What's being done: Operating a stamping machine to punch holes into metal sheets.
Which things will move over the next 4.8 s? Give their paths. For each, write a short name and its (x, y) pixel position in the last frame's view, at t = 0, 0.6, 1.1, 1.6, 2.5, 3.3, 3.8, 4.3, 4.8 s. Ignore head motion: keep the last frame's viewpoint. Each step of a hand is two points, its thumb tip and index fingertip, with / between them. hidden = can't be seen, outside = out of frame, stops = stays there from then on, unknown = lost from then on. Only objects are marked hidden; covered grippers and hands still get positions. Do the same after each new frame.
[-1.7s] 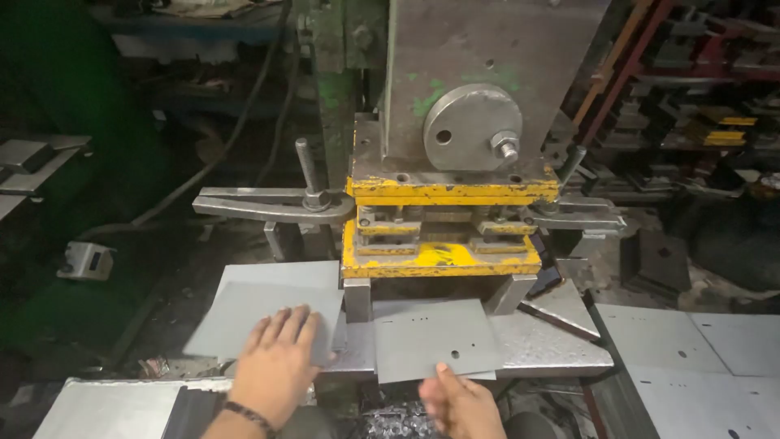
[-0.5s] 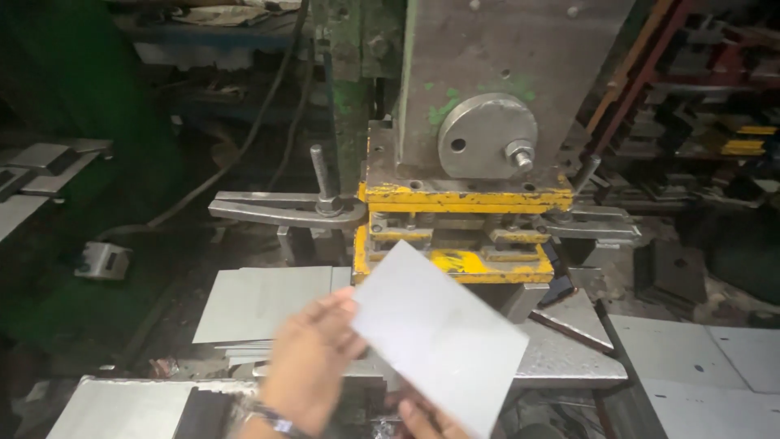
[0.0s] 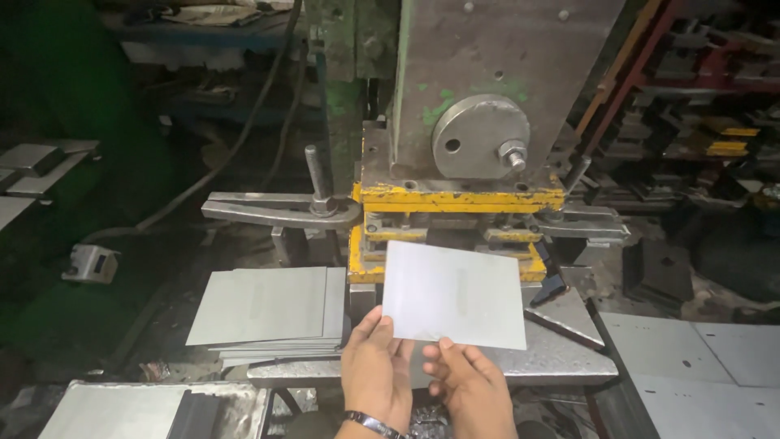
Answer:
grey metal sheet: (453, 294) (447, 249) (446, 248) (447, 246) (451, 243) (437, 350) stops
grey metal sheet: (260, 306) (260, 306) (260, 306) (260, 306) (260, 306) (310, 296) (463, 283) (452, 275) (446, 246)
left hand: (384, 321)/(383, 308) (347, 295)/(351, 284) (315, 285)/(297, 273) (357, 351)/(313, 292) (352, 352)/(315, 291) (300, 282)/(299, 279) (387, 284)/(402, 280) (384, 274)/(391, 270) (306, 273)/(315, 269)
right hand: (451, 342)/(440, 344) (436, 247)/(432, 252) (444, 245)/(436, 255) (450, 243)/(447, 244) (445, 243)/(443, 251) (432, 392)/(425, 413) (460, 327)/(446, 323) (460, 305)/(451, 309) (437, 246)/(434, 252)

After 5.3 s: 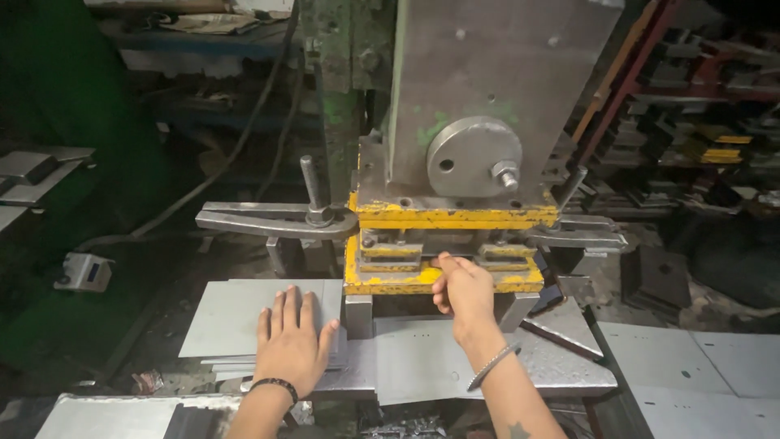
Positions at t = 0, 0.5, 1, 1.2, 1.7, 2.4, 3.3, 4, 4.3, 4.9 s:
grey metal sheet: (444, 257) (445, 257) (446, 259) (446, 259) (447, 365) hidden (431, 367) stops
grey metal sheet: (253, 318) (253, 318) (253, 318) (253, 318) (266, 321) (428, 336) (442, 256) (446, 256) (447, 254) (448, 307)
left hand: (333, 324)/(305, 292) (334, 324)/(305, 293) (333, 327)/(306, 293) (332, 327)/(304, 294) (341, 369)/(316, 306) (341, 300)/(356, 298) (303, 287)/(296, 283) (325, 317)/(300, 292) stops
right hand: (444, 257)/(436, 265) (443, 253)/(442, 255) (437, 260)/(442, 265) (443, 256)/(446, 266) (449, 395)/(441, 390) unknown

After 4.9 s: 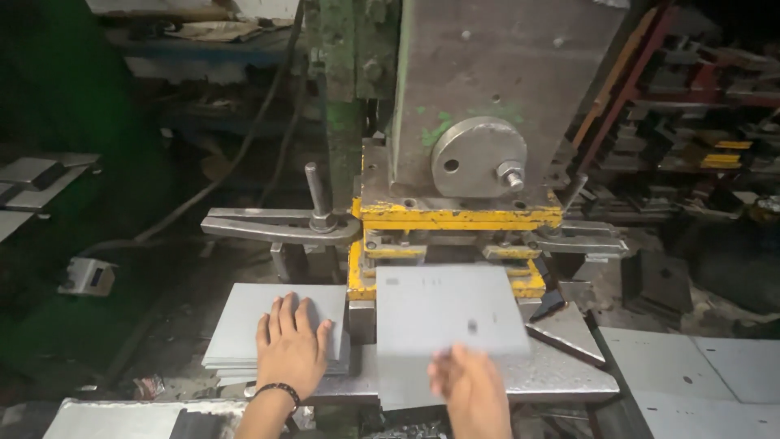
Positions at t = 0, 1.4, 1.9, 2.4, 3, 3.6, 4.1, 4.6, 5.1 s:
grey metal sheet: (448, 311) (429, 368) (429, 368) (429, 368) (429, 368) (429, 368) (429, 368) (429, 368) hidden
grey metal sheet: (277, 321) (260, 336) (195, 340) (440, 334) (451, 263) (451, 264) (451, 265) (449, 296) (434, 371)
grey metal sheet: hidden hidden (276, 342) (276, 342) (276, 342) (276, 342) (276, 342) (276, 342) (254, 332)
left hand: (326, 324)/(301, 299) (174, 362)/(186, 372) (127, 372)/(128, 385) (344, 345)/(362, 346) (327, 291)/(339, 289) (361, 349)/(314, 301) (361, 358)/(314, 302) (361, 359)/(315, 302) (327, 347)/(308, 326)

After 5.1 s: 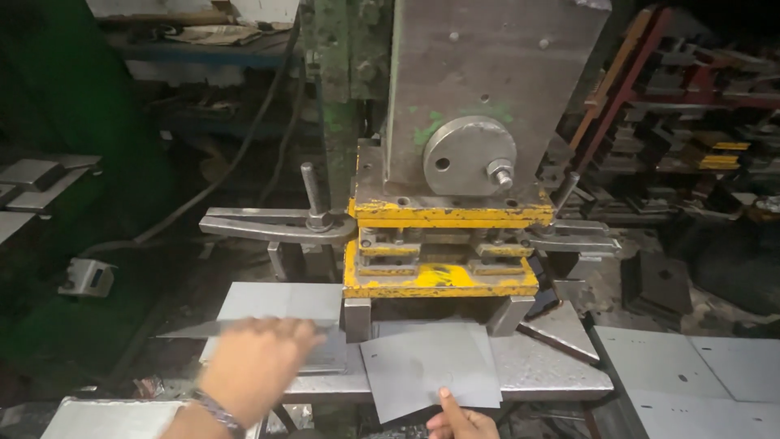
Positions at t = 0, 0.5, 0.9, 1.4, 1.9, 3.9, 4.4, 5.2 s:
grey metal sheet: (427, 370) (413, 379) (413, 379) (413, 379) (413, 379) hidden hidden hidden
grey metal sheet: (244, 329) (444, 338) (436, 276) (442, 263) (443, 262) hidden (426, 370) (426, 370)
grey metal sheet: (278, 310) (278, 310) (278, 310) (278, 310) (278, 310) (435, 348) (446, 267) (444, 264)
left hand: (320, 346)/(302, 325) (359, 321)/(370, 328) (374, 295)/(381, 292) (330, 310)/(315, 298) (340, 329)/(320, 298) (344, 329)/(356, 333) (359, 294)/(366, 291) (357, 357)/(309, 303)
right hand: (443, 395)/(438, 421) (413, 393)/(405, 371) (443, 286)/(435, 291) (444, 264)/(439, 267) (447, 264)/(435, 272) (421, 413)/(415, 382) (436, 271)/(430, 274) (442, 262)/(433, 270)

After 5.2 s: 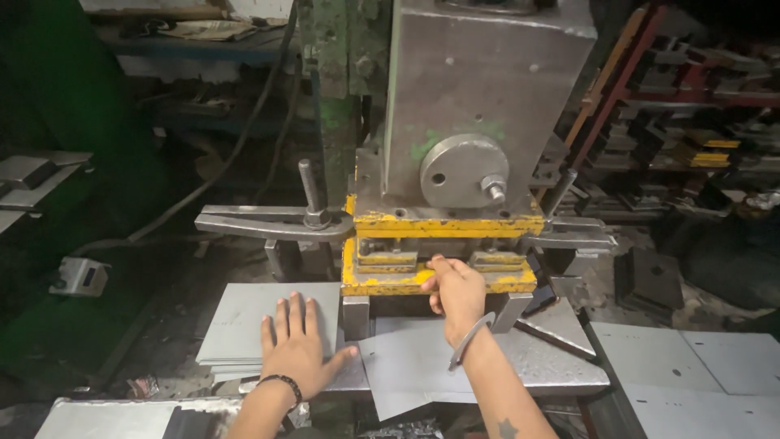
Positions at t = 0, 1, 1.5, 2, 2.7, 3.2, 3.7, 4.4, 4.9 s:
grey metal sheet: (440, 260) (440, 337) (426, 361) (426, 361) (426, 361) (426, 361) (426, 361) hidden hidden
grey metal sheet: (268, 321) (268, 321) (246, 297) (436, 351) (442, 261) (443, 261) (447, 256) (458, 350) (431, 384)
grey metal sheet: hidden hidden hidden (267, 320) (267, 320) (267, 320) (267, 320) (267, 320) (257, 341)
left hand: (353, 352)/(304, 299) (349, 375)/(308, 307) (260, 311)/(266, 299) (351, 328)/(352, 333) (320, 296)/(324, 293) (347, 335)/(307, 298) (355, 354)/(307, 300) (349, 356)/(312, 304) (301, 383)/(304, 334)
right hand: (438, 259)/(429, 266) (454, 381)/(449, 384) unknown

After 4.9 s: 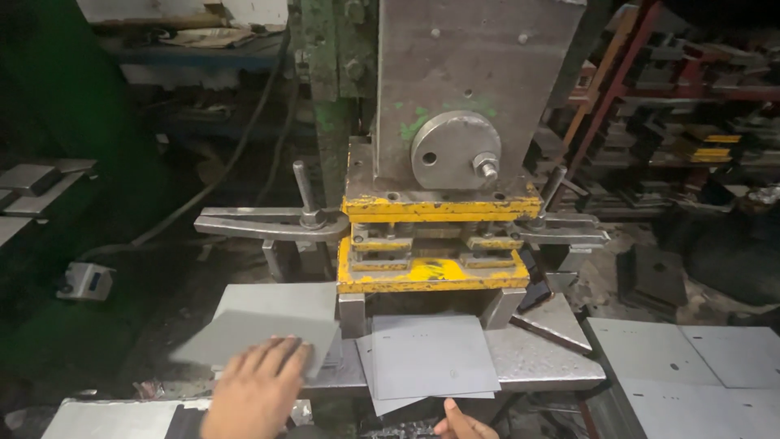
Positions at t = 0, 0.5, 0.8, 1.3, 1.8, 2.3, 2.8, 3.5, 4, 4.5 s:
grey metal sheet: (256, 344) (442, 328) (434, 280) (438, 256) (439, 259) (439, 258) (441, 259) (442, 320) (435, 360) (390, 394)
grey metal sheet: hidden (270, 323) (270, 323) (270, 323) (270, 323) (270, 323) (270, 323) (270, 323) (260, 349) (439, 353)
left hand: (300, 384)/(302, 336) (363, 313)/(373, 316) (377, 297)/(381, 295) (318, 298)/(321, 295) (356, 353)/(312, 304) (352, 357)/(312, 303) (354, 360)/(314, 303) (352, 360)/(313, 303) (323, 378)/(313, 337) (365, 312)/(376, 319)
right hand: (448, 405)/(444, 428) (432, 409)/(422, 409) (439, 304)/(431, 308) (433, 256)/(432, 261) (435, 256)/(429, 266) (435, 259)/(427, 266) (440, 257)/(445, 266) (446, 360)/(442, 365) (447, 409)/(442, 425) (409, 416)/(410, 391)

